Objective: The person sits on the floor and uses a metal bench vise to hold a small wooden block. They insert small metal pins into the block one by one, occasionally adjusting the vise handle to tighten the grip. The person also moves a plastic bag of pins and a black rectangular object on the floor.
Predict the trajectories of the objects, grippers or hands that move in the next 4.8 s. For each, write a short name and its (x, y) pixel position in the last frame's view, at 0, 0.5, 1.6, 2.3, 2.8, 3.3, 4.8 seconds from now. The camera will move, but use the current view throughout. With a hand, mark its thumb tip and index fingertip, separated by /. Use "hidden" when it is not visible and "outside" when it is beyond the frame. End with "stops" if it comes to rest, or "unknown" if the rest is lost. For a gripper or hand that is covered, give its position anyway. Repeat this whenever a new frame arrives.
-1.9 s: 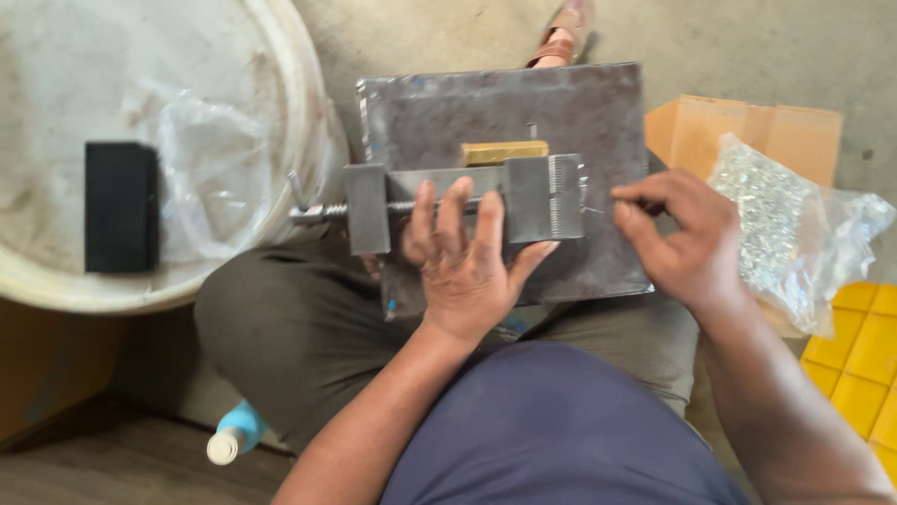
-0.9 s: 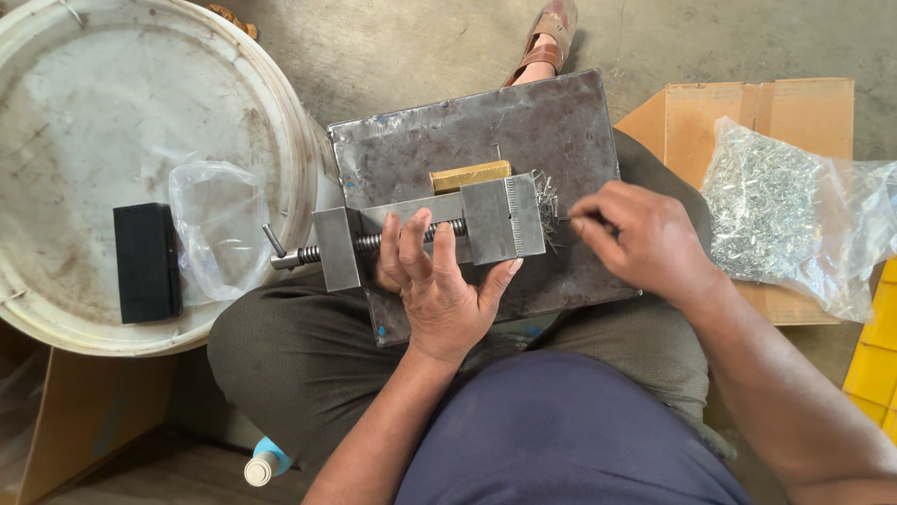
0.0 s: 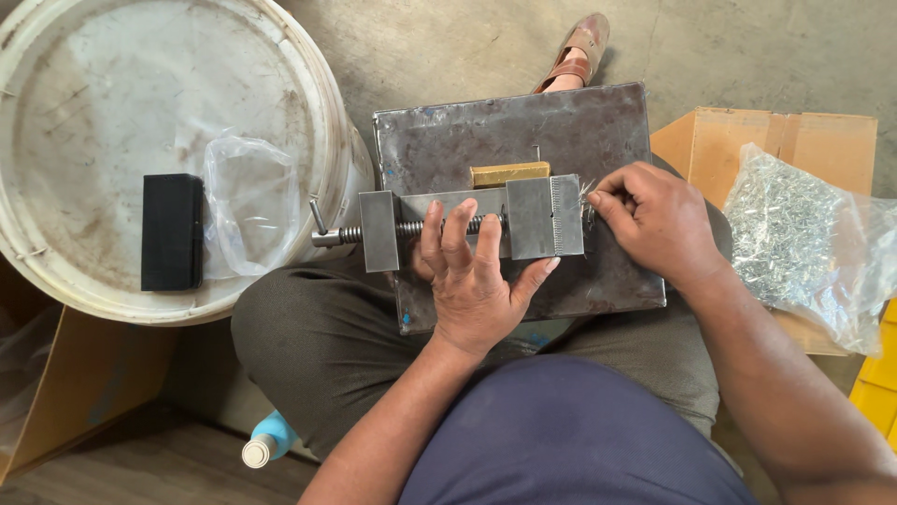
left hand: (550, 264)/(492, 218) (523, 320)/(453, 293) (315, 258)/(333, 254) (315, 254)/(354, 225) (334, 248)/(359, 227) (368, 202)/(369, 212) (350, 197)/(343, 227)
right hand: (594, 197)/(603, 195) (602, 218)/(629, 164) (557, 275)/(594, 172) (562, 278)/(597, 173) (561, 281)/(595, 179) (547, 270)/(578, 159) (560, 278)/(567, 173)

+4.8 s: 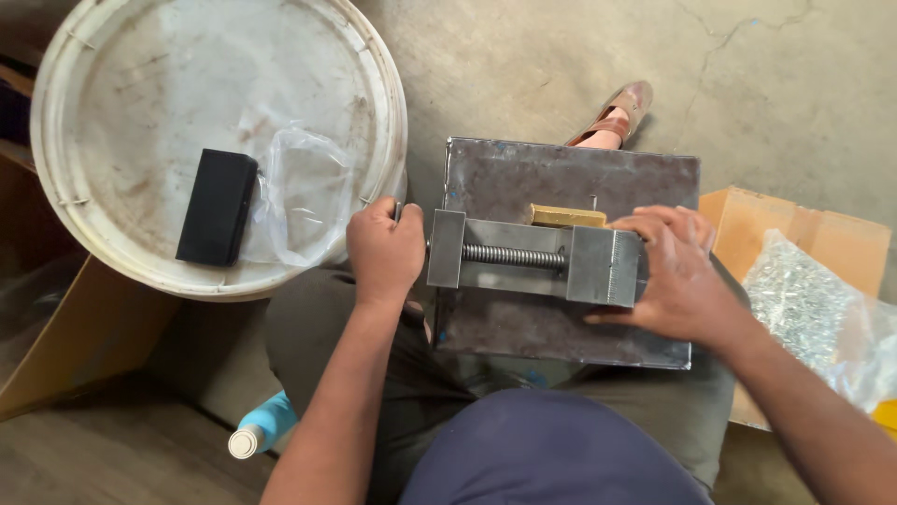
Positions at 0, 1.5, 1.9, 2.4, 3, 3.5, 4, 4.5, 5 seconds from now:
steel vise with screw handle: (530, 258) (558, 268) (549, 261) (534, 257) (527, 254) (525, 254) stops
brass bar: (568, 216) (710, 168) (714, 250) (691, 213) (697, 202) hidden hidden hidden hidden
left hand: (409, 207)/(396, 233) (507, 236)/(486, 210) (597, 216)/(595, 195) (629, 318)/(599, 219) (624, 314)/(592, 226) (619, 316)/(584, 231) (620, 311)/(588, 224) (613, 309)/(578, 226) (604, 301)/(583, 219)
right hand: (594, 317)/(622, 222) (774, 135)/(739, 108) (772, 198)/(727, 239) (721, 159)/(707, 149) (752, 161)/(759, 148) (679, 164)/(682, 160) (679, 209)/(681, 205) (662, 244)/(661, 240) (660, 276)/(662, 268)

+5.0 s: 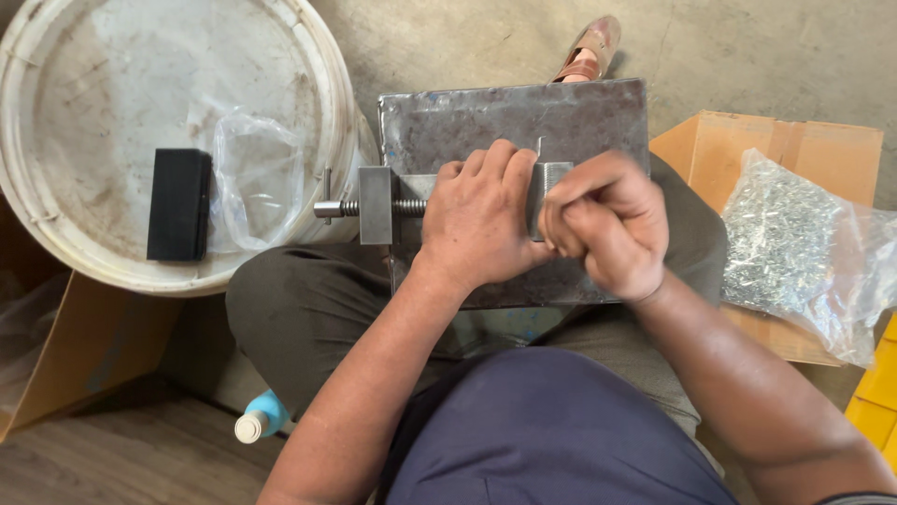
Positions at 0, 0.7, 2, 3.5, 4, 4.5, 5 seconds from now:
steel vise with screw handle: (465, 205) (465, 210) (461, 217) (454, 216) (446, 214) (451, 214) (455, 210)
brass bar: hidden hidden (633, 173) (629, 204) (582, 149) (556, 156) (550, 104)
left hand: (561, 248)/(526, 166) (567, 255)/(528, 164) (571, 268)/(541, 164) (566, 254)/(525, 167) (561, 254)/(509, 161) stops
right hand: (583, 209)/(576, 200) (590, 170)/(585, 159) (683, 104)/(664, 114) (641, 183)/(614, 179) (616, 106)/(588, 159) (551, 128)/(552, 172) (578, 140)/(568, 187)

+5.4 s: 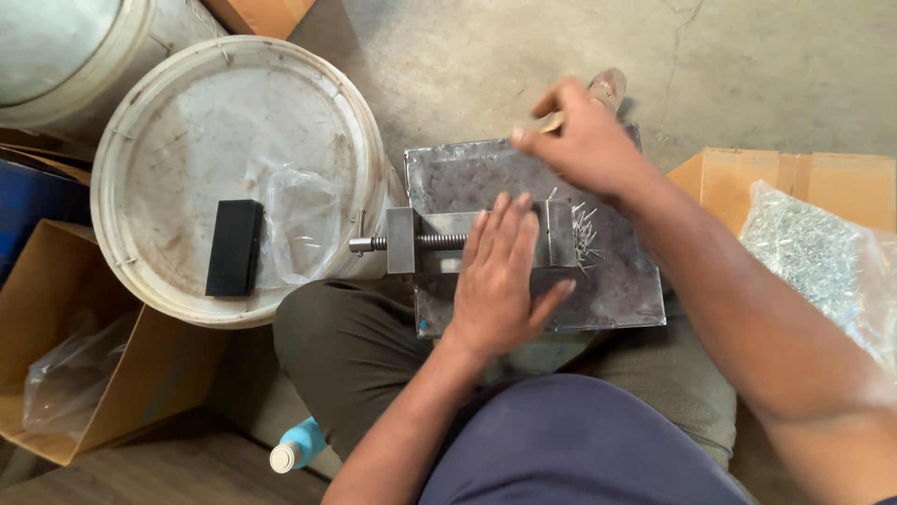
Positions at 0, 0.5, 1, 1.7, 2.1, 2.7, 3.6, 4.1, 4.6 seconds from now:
steel vise with screw handle: (478, 237) (477, 244) (467, 250) (478, 241) (474, 242) (466, 232) (450, 233) stops
brass bar: (558, 121) (491, 205) (494, 192) stops
small bunch of metal pins: (549, 233) hidden hidden hidden hidden hidden hidden (536, 279) (516, 298)
left hand: (567, 279)/(530, 213) (321, 233)/(319, 209) (369, 229)/(371, 231) (369, 215)/(387, 231) (374, 231)/(386, 228) (360, 250)/(358, 236) (486, 279)/(521, 277) (481, 243)/(541, 248) (488, 250)/(518, 272)
right hand: (525, 136)/(545, 118) (481, 185)/(487, 168) (497, 283)/(530, 203) (508, 271)/(546, 194) (504, 275)/(544, 196) (500, 262)/(543, 178) (511, 275)/(530, 175) (529, 341)/(532, 249) (635, 280)/(625, 266)

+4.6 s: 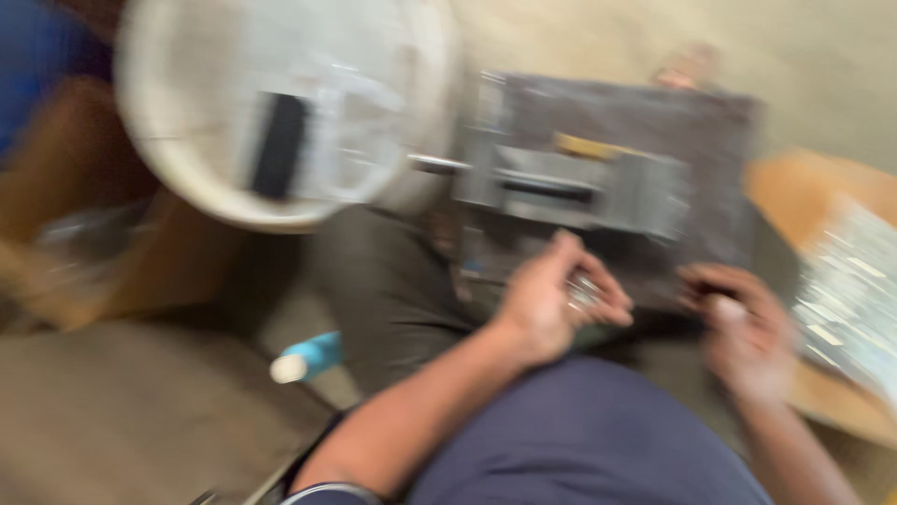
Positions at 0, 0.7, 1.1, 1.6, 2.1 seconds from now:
steel vise with screw handle: (568, 191) (568, 191) (568, 191) (596, 222) (606, 214)
small bunch of metal pins: (582, 292) (417, 195) (339, 149) stops
left hand: (564, 233)/(596, 264) (323, 74)/(347, 105) (312, 81)/(331, 116) (397, 179)/(397, 173) (379, 161)/(398, 164)
right hand: (724, 300)/(706, 282) (694, 285)/(693, 280) (684, 276)/(671, 271) (685, 237)/(683, 205) (655, 249)/(655, 231)

